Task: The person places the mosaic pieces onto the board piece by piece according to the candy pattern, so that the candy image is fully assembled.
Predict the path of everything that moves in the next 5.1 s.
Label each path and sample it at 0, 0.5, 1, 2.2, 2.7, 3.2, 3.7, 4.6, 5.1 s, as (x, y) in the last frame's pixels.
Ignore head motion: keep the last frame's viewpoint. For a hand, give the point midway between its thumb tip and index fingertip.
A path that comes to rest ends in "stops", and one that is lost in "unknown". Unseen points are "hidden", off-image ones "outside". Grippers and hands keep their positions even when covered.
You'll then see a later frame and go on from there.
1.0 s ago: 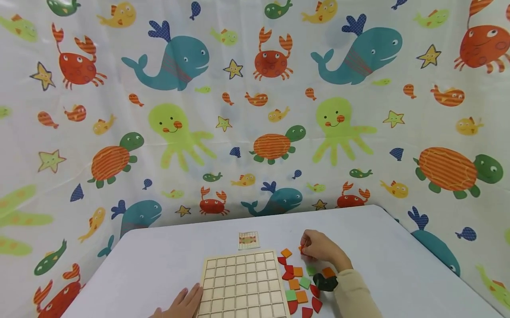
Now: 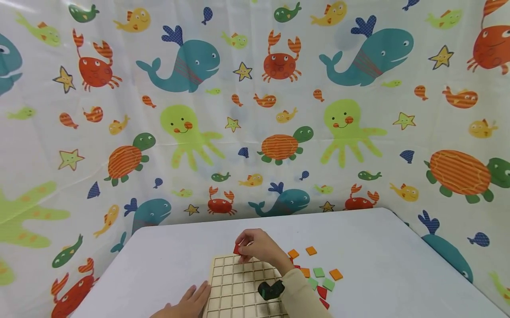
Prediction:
red quarter-circle mosaic piece: (237, 250) (219, 261) (217, 271) (216, 280) stops
right hand: (232, 250) (214, 262) (214, 273) (212, 276) (245, 243) (272, 230) (287, 232) (306, 249) (307, 252)

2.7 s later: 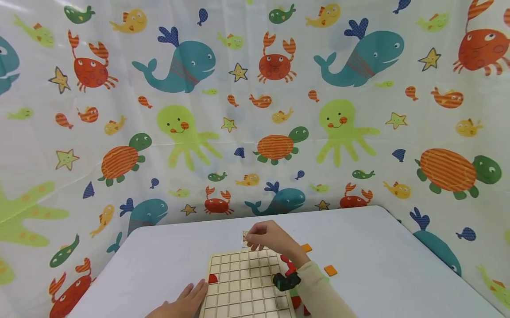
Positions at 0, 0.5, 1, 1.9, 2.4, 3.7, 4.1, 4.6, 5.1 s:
orange square mosaic piece: (306, 248) (306, 248) (306, 248) (306, 246) (306, 246) (283, 234) (267, 236) (244, 248) (228, 262)
right hand: (241, 241) (268, 228) (283, 230) (302, 246) (303, 249) (279, 232) (264, 235) (241, 248) (224, 261)

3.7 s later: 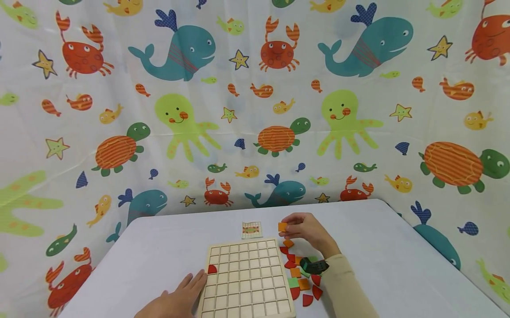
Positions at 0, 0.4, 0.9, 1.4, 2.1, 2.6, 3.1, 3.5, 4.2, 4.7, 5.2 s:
orange square mosaic piece: (283, 227) (267, 229) (244, 241) (227, 255) (210, 277) (209, 280) (208, 280) (211, 277) stops
right hand: (279, 226) (264, 228) (241, 240) (223, 254) (204, 276) (202, 280) (203, 281) (207, 276) (214, 265) (245, 242) (274, 239)

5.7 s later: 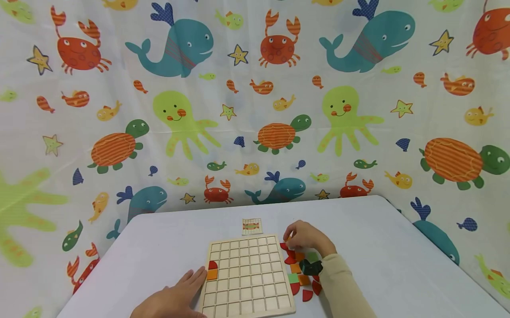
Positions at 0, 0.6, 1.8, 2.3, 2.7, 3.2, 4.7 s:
red quarter-circle mosaic piece: (284, 246) (284, 241) (268, 241) (255, 245) (242, 253) (222, 268) (209, 291)
right hand: (281, 246) (282, 245) (262, 243) (250, 245) (237, 253) (218, 267) (207, 289)

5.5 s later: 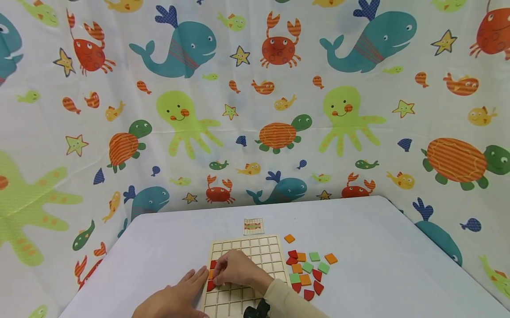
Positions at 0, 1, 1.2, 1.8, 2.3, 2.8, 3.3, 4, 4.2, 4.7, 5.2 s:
red quarter-circle mosaic piece: (292, 254) (292, 254) (292, 254) (292, 254) (292, 254) (292, 253) (293, 252) (289, 231) (287, 228) (276, 226) (255, 231)
right hand: (209, 284) (226, 251) (237, 239) (273, 228) (287, 250) (289, 255) (289, 255) (282, 231) (281, 227) (271, 225) (251, 229)

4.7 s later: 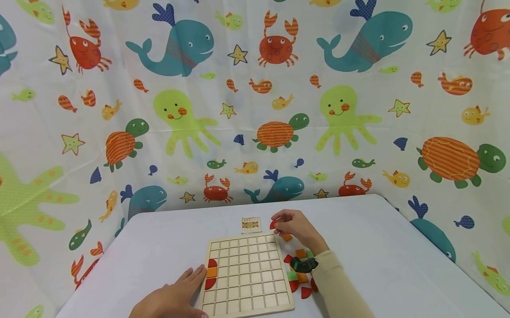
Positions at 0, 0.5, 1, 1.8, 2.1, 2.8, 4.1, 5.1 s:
red quarter-circle mosaic piece: (273, 224) (253, 229) (235, 243) (223, 257) (223, 260) stops
right hand: (269, 223) (249, 227) (230, 242) (218, 257) (217, 259) (218, 261) (233, 244) (277, 221)

